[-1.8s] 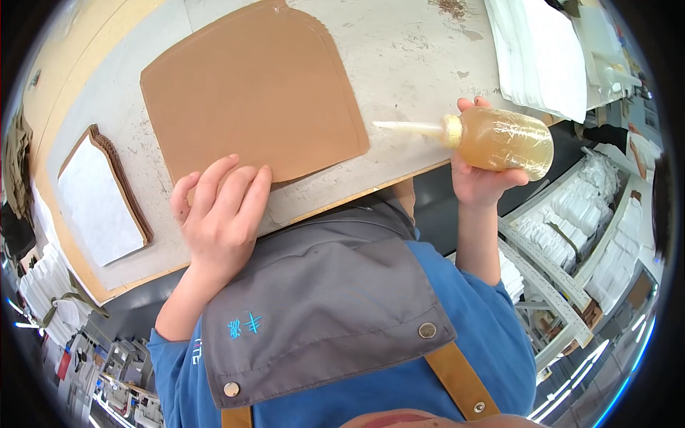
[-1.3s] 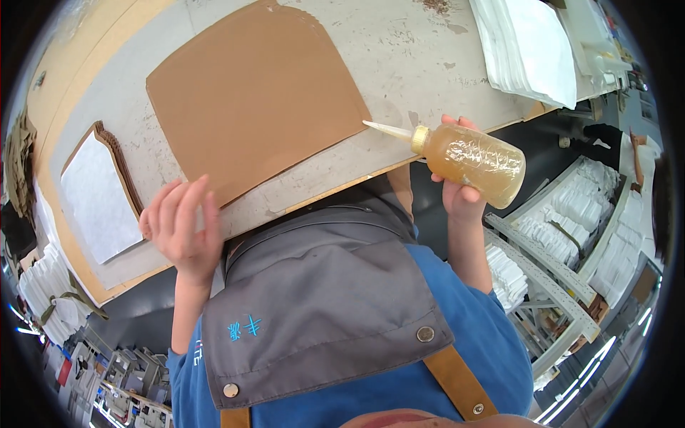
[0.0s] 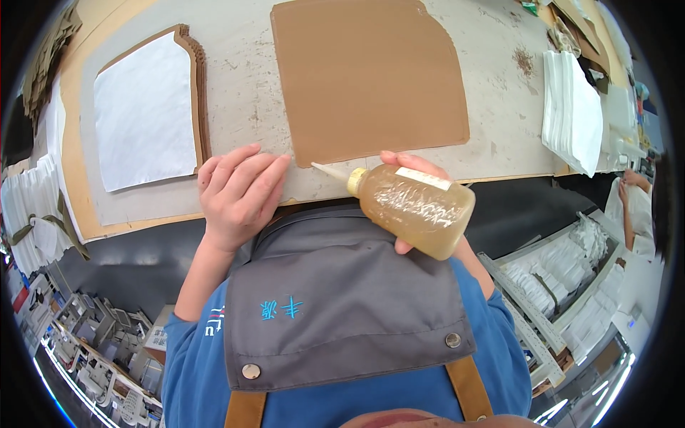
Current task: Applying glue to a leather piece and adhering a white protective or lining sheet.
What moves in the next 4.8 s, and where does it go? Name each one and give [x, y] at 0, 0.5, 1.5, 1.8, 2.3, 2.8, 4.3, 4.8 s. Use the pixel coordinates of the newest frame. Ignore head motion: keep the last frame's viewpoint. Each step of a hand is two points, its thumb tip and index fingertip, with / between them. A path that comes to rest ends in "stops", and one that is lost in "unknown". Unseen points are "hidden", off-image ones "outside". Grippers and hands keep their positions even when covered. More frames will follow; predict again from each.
glue squeeze bottle: [410, 207] [433, 225] [499, 50] outside [500, 7] stops
white lining sheet: [580, 113] [580, 113] [580, 113] [580, 113] [580, 113] [580, 122] [567, 117] [556, 109]
left hand: [272, 171]/[282, 159] [276, 172]/[289, 158] [260, 180]/[264, 157] [246, 174]/[242, 145] [236, 164]/[234, 143] [456, 150]/[483, 162] [580, 80]/[573, 83] [570, 73]/[554, 52]
right hand: [385, 258]/[400, 156] [396, 256]/[427, 177] [512, 35]/[504, 38] outside/[493, 2] [578, 144]/[581, 151] [569, 154]/[573, 146] [594, 156]/[595, 146] [596, 116]/[600, 111]

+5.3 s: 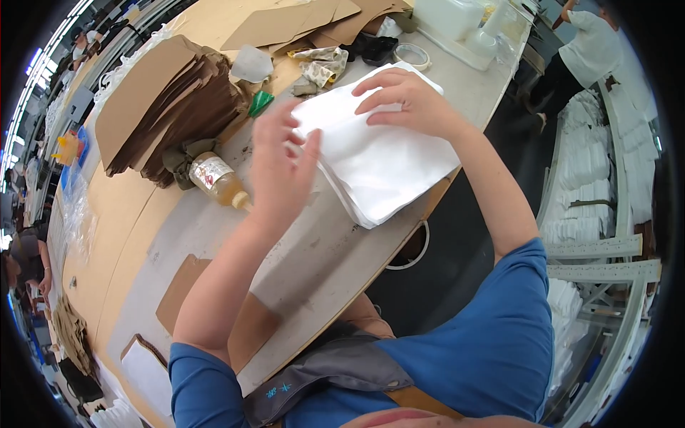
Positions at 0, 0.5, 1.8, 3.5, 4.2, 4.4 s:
white lining sheet: [377, 139] [395, 25] [350, 205] [362, 188] [314, 208] [265, 272]
left hand: [318, 133]/[294, 103] [360, 185]/[368, 163] [291, 181]/[317, 187] [276, 177]/[313, 181] [269, 255]/[254, 220] [206, 328]/[187, 312]
right hand: [370, 124]/[362, 110] outside [387, 202]/[389, 166] [397, 165]/[399, 159] [392, 206]/[423, 122] [361, 267]/[360, 179]

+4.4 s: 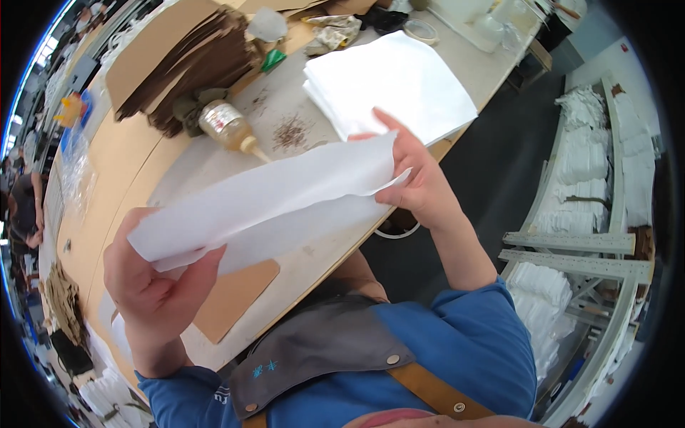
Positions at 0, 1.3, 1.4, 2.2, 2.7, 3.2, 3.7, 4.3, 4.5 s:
white lining sheet: [273, 205] [191, 260] [191, 260] [197, 259] [198, 257] [196, 258] [197, 248] [201, 251] [205, 250]
left hand: [209, 248]/[194, 221] [174, 286]/[168, 277] [173, 286]/[167, 276] [175, 288]/[169, 278] [174, 285]/[168, 276] [177, 285]/[170, 278] [196, 268]/[180, 240] [212, 267]/[197, 220] [206, 256]/[196, 238]
right hand: [369, 202]/[371, 123] [221, 217]/[209, 216] [221, 216]/[209, 215] [220, 218]/[213, 211] [221, 218]/[216, 212] [222, 221]/[216, 209] [219, 232]/[211, 218] [227, 243]/[207, 237] [229, 246]/[205, 234]

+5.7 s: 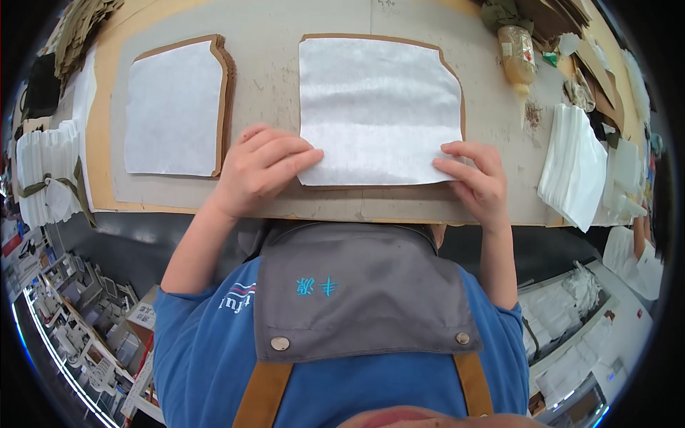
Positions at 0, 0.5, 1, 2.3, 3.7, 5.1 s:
left hand: [291, 161]/[314, 153] [292, 168]/[308, 159] [295, 179]/[309, 171] [403, 210]/[434, 144] [337, 104]/[301, 53] [403, 157]/[442, 133]
right hand: [453, 180]/[440, 162] [452, 179]/[444, 165] [446, 182]/[438, 171] [448, 183]/[448, 167] [454, 208]/[464, 193] [429, 198]/[435, 168]

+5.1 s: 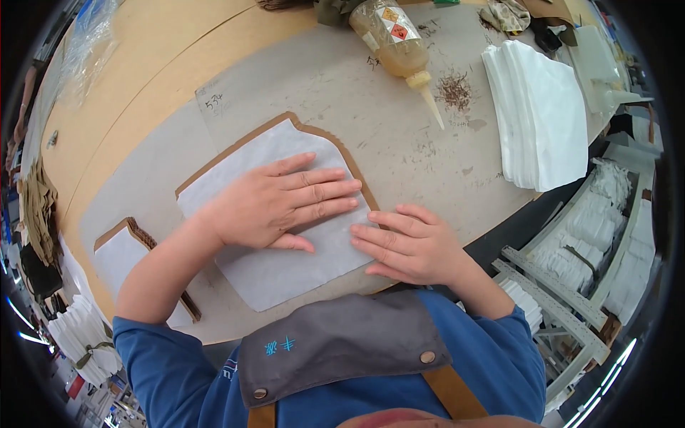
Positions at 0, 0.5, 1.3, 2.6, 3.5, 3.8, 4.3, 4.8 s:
brown leather piece: [358, 175] [358, 175] [358, 175] [358, 175] [291, 238] [366, 193] stops
white lining sheet: [278, 214] [278, 214] [278, 214] [278, 214] [272, 196] [281, 215] stops
left hand: [316, 255]/[350, 198] [313, 246]/[335, 179] [345, 303]/[347, 240] [264, 312]/[247, 298] [242, 281]/[228, 264] [244, 299]/[235, 276] [327, 286]/[330, 279] [372, 256]/[375, 254]
right hand: [371, 267]/[359, 241] [376, 268]/[364, 246] [426, 217]/[428, 205] [289, 298]/[279, 296] [295, 246]/[294, 244] [290, 279]/[281, 258] [413, 230]/[409, 224] [400, 247]/[397, 239]

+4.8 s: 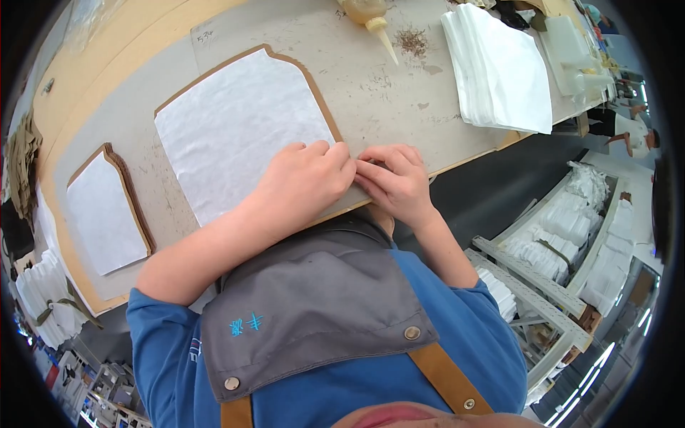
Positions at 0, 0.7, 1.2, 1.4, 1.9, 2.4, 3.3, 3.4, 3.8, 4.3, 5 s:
brown leather piece: [322, 104] [296, 138] [306, 112] [307, 104] [304, 167] [266, 142] [238, 193] [240, 203] [258, 201] [294, 132] [294, 132]
white lining sheet: [244, 134] [233, 126] [236, 138] [237, 132] [229, 132] [233, 92] [202, 138] [208, 136] [207, 139] [221, 153] [218, 155]
left hand: [329, 179]/[331, 175] [200, 111]/[202, 113] [232, 124]/[245, 115] [199, 142]/[204, 121] [272, 209]/[279, 199] [277, 209]/[287, 191] [234, 238]/[226, 228] [224, 245]/[206, 237] [197, 204]/[162, 189] [168, 218]/[169, 210] [176, 232]/[176, 221]
right hand: [358, 177]/[355, 164] [359, 171]/[360, 161] [279, 186]/[249, 196] [277, 181]/[275, 182] [250, 163]/[249, 155] [188, 63]/[198, 54] [237, 161]/[231, 159] [246, 172]/[239, 172] [248, 176]/[236, 168] [298, 219]/[273, 194] [301, 219]/[284, 217]

